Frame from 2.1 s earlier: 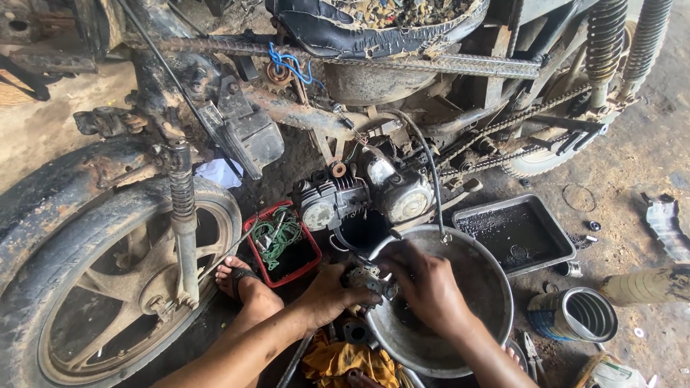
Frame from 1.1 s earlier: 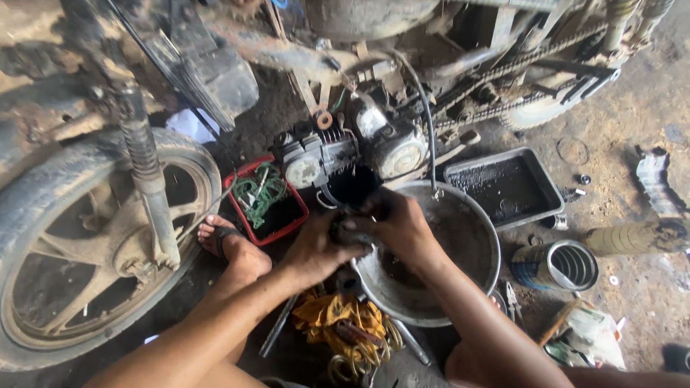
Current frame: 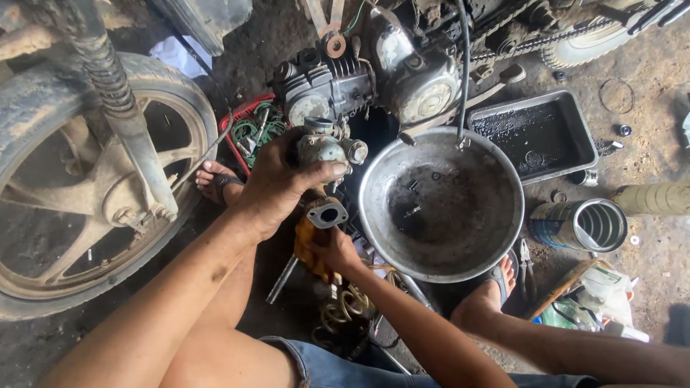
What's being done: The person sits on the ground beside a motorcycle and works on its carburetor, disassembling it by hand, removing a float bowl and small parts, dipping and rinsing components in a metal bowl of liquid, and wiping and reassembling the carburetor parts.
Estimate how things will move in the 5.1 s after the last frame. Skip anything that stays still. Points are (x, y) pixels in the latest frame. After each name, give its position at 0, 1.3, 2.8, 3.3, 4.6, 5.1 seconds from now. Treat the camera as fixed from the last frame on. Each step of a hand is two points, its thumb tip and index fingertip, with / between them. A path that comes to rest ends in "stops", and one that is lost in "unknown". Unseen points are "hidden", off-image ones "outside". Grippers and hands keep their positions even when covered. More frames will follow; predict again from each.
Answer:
metal carburetor: (326, 162) (333, 168) (376, 223) (382, 222) (386, 226) (389, 225)
red-handled screwdriver: hidden (397, 323) (476, 183) (483, 171) (458, 204) (462, 207)
yellow rag: (313, 246) (263, 261) stops
left hand: (336, 169)/(336, 146) (344, 178)/(346, 153) (390, 230)/(396, 219) (394, 230)/(399, 218) (398, 214)/(407, 210) (403, 217)/(412, 208)
right hand: (308, 247)/(318, 234) (407, 343)/(401, 340) (440, 213)/(436, 192) (442, 205)/(437, 191) (422, 232)/(421, 211) (418, 226)/(420, 207)

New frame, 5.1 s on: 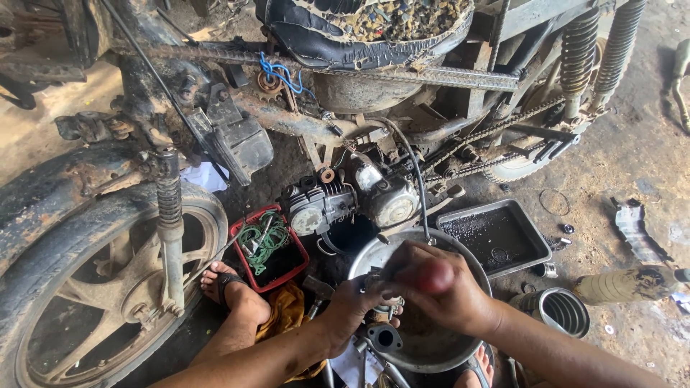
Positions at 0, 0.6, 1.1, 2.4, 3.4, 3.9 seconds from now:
metal carburetor: (379, 300) (379, 295) (367, 278) (363, 265) (360, 279) (361, 285)
red-handled screwdriver: (424, 277) (430, 275) (444, 290) (456, 277) (397, 256) (382, 245)
left hand: (389, 292)/(397, 286) (386, 284)/(391, 282) (384, 283)/(370, 265) (364, 264)/(374, 258) (360, 266)/(376, 267) (351, 265)/(373, 278)
right hand: (399, 294)/(398, 280) (403, 296)/(398, 285) (415, 296)/(397, 277) (420, 292)/(412, 280) (386, 286)/(384, 272) (382, 286)/(380, 272)

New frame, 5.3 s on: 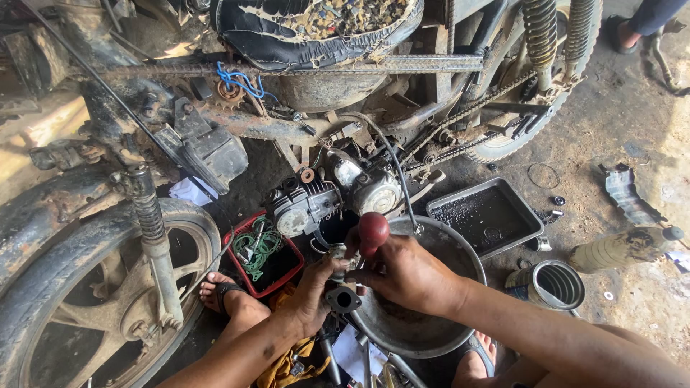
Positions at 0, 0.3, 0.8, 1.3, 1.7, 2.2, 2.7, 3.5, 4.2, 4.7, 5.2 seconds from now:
metal carburetor: (343, 269) (329, 255) (334, 246) (337, 258) (345, 260) (347, 260) (349, 258) (344, 253) (346, 254) (348, 254) (353, 253)
red-handled screwdriver: (370, 237) (384, 255) (393, 290) (404, 294) (412, 301) (410, 304) (414, 302) (404, 297) (404, 290) (414, 290) (405, 287)
left hand: (342, 258)/(354, 257) (330, 251)/(337, 244) (341, 252)/(335, 237) (350, 264)/(337, 244) (358, 268)/(343, 246) (361, 269)/(341, 244) (361, 270)/(341, 244) (361, 260)/(339, 239) (361, 260)/(341, 237) (362, 262)/(341, 240) (369, 266)/(339, 240)
right hand: (360, 280)/(357, 253) (372, 272)/(380, 227) (435, 331)/(403, 291) (425, 315)/(410, 290) (416, 316)/(409, 298) (420, 320)/(407, 296) (422, 315)/(412, 297) (422, 321)/(407, 287) (424, 318)/(406, 285) (424, 308)/(422, 282) (434, 318)/(410, 285)

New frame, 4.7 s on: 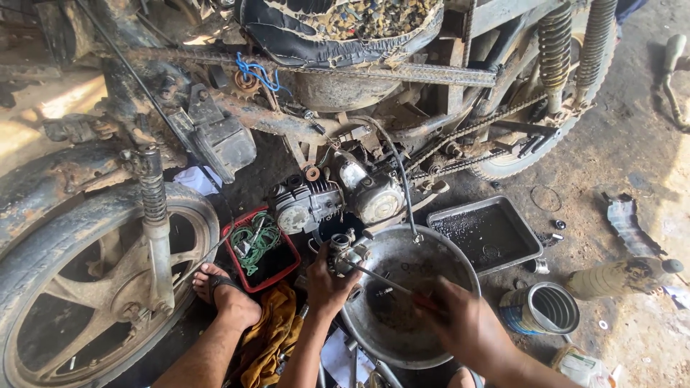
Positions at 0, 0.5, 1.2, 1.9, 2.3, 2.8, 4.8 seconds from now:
metal carburetor: (348, 254) (353, 255) (351, 262) (350, 257) (337, 256) (292, 252) (340, 255)
red-handled screwdriver: (412, 294) (403, 291) (405, 307) (405, 306) (400, 308) outside hidden
left hand: (362, 263)/(343, 240) (368, 269)/(340, 241) (367, 276)/(345, 249) (367, 275)/(341, 245) (356, 265)/(328, 242) (295, 251)/(296, 237) outside
right hand: (421, 313)/(421, 287) (429, 324)/(408, 289) (415, 323)/(406, 301) (417, 323)/(406, 300) (410, 315)/(402, 299) (381, 387)/(380, 382) (356, 261)/(340, 224)

